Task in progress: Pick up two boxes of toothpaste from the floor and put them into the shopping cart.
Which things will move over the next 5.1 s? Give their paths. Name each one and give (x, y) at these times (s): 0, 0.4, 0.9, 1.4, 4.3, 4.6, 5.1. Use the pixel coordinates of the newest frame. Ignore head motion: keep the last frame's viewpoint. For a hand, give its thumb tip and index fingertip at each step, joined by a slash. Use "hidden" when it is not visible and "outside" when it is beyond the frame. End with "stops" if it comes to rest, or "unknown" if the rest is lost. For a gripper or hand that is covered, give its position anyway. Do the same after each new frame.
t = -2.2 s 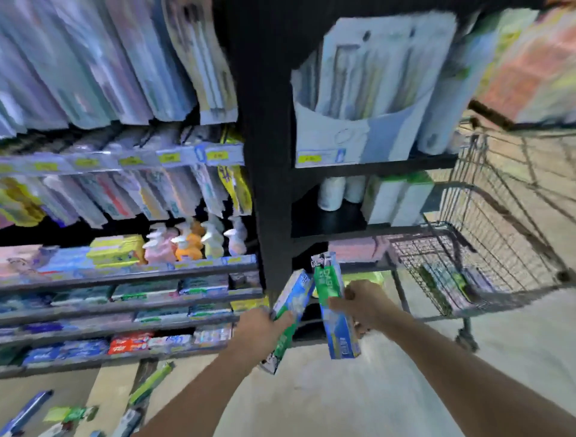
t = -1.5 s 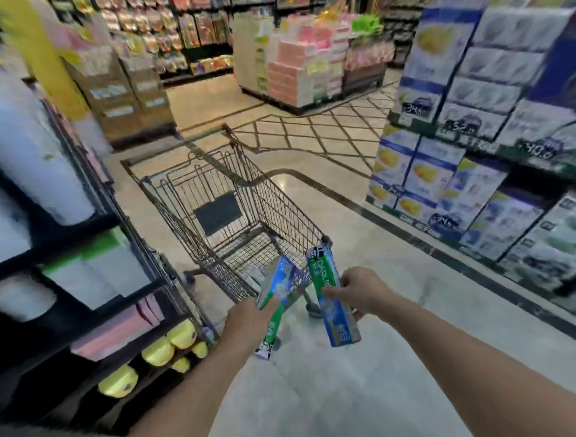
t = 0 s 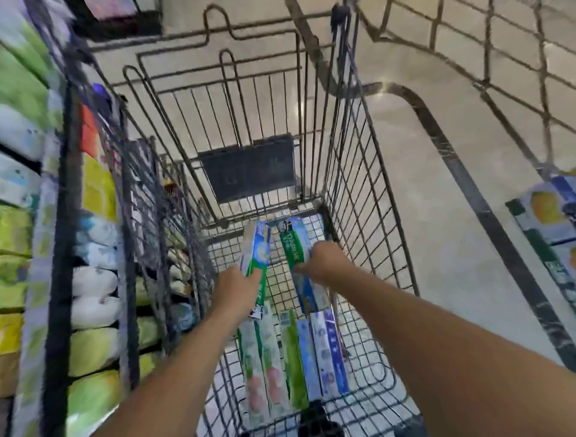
blue and green Darlie toothpaste box: (256, 268) (234, 261) (234, 269) (228, 265) hidden hidden hidden
blue and green Darlie toothpaste box: (301, 264) (255, 255) (246, 266) (244, 266) hidden hidden hidden
left hand: (256, 267)/(249, 284) (240, 264)/(228, 276) (233, 284)/(229, 281) (241, 263)/(220, 265) unknown
right hand: (293, 266)/(311, 270) (250, 264)/(264, 260) (253, 277)/(255, 272) (263, 264)/(278, 251) unknown

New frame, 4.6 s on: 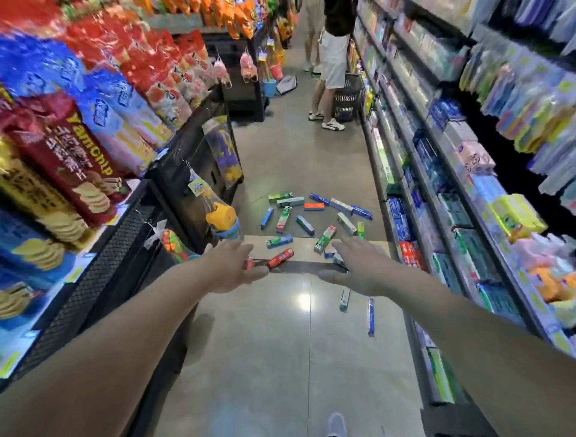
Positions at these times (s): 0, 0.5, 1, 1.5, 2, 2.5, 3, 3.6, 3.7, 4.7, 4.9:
red toothpaste box: (250, 265) (250, 265) (250, 265) (250, 265) (250, 265) (250, 266) (253, 243) (261, 128) (266, 117) (441, 244) (523, 382)
red toothpaste box: (280, 259) (280, 259) (280, 259) (280, 259) (280, 259) (279, 259) (281, 238) (299, 138) (303, 128) (485, 314) outside
left hand: (267, 268)/(253, 245) (260, 201)/(247, 200) (247, 166)/(239, 161) (253, 177)/(248, 174) (258, 244)/(250, 237) (255, 265)/(245, 259) (257, 243)/(250, 239) (267, 130)/(263, 126) (272, 120)/(271, 115) (458, 249)/(476, 240) (552, 407)/outside
right hand: (317, 272)/(332, 241) (292, 202)/(302, 187) (268, 164)/(277, 156) (272, 171)/(277, 165) (276, 236)/(280, 230) (281, 262)/(278, 255) (278, 241)/(285, 239) (290, 132)/(297, 144) (296, 126)/(300, 133) (485, 290)/(475, 316) outside

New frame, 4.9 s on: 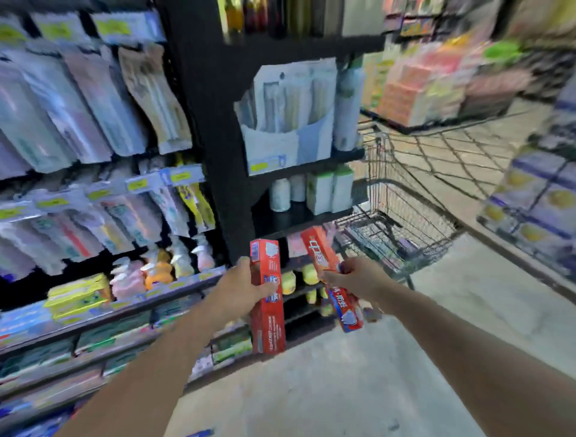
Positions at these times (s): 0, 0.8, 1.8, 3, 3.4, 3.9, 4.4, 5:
red toothpaste box: (267, 296) (414, 212) (461, 181) (380, 198) (367, 220) (365, 230) (366, 228) (373, 224)
red toothpaste box: (331, 278) (466, 215) (503, 184) (393, 195) (378, 219) (371, 230) (372, 228) (378, 224)
left hand: (279, 283)/(260, 272) (429, 204)/(417, 193) (472, 175)/(458, 170) (381, 195)/(372, 194) (370, 218)/(360, 216) (367, 229)/(362, 230) (370, 232)/(367, 233) (400, 164)/(379, 170)
right hand: (319, 272)/(336, 286) (454, 202)/(465, 219) (493, 177)/(499, 190) (389, 193)/(390, 200) (374, 218)/(376, 221) (368, 229)/(371, 234) (371, 229)/(371, 232) (409, 161)/(410, 162)

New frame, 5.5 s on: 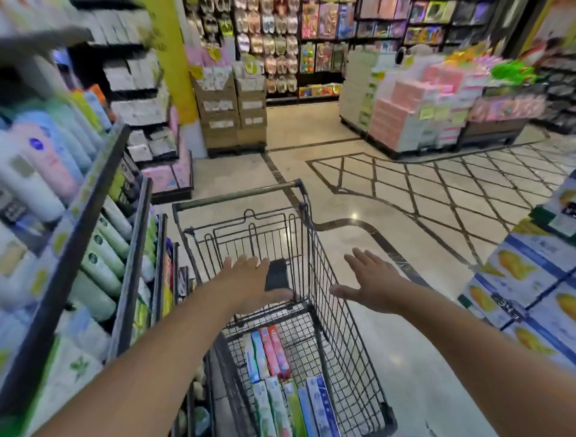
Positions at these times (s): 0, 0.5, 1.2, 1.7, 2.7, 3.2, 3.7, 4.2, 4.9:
left hand: (290, 295)/(266, 256) outside/(211, 381) unknown
right hand: (330, 289)/(346, 250) (299, 399)/(281, 321) unknown

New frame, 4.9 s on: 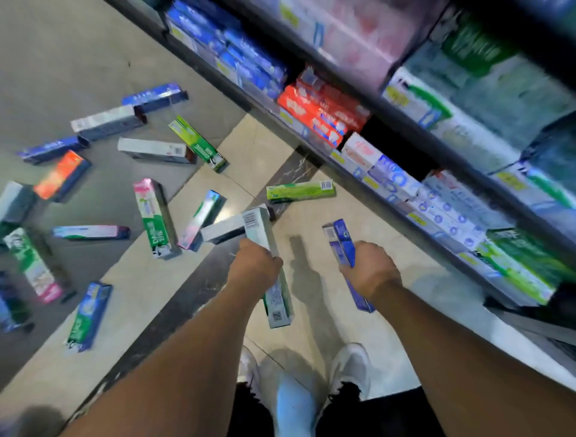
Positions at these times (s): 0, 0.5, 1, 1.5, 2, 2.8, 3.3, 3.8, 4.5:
long pale teal and green toothpaste box: (267, 267) hidden hidden hidden hidden hidden hidden hidden outside
dark blue toothpaste box: (349, 265) hidden hidden hidden hidden hidden hidden hidden outside

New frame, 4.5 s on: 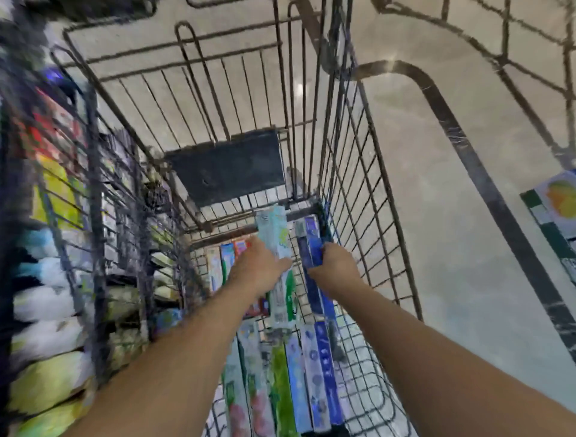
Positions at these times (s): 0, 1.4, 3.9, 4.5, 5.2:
dark blue toothpaste box: (314, 266) (287, 273) hidden hidden hidden
left hand: (294, 257)/(263, 250) (245, 249)/(226, 242) unknown
right hand: (311, 266)/(320, 267) (279, 244)/(299, 236) unknown

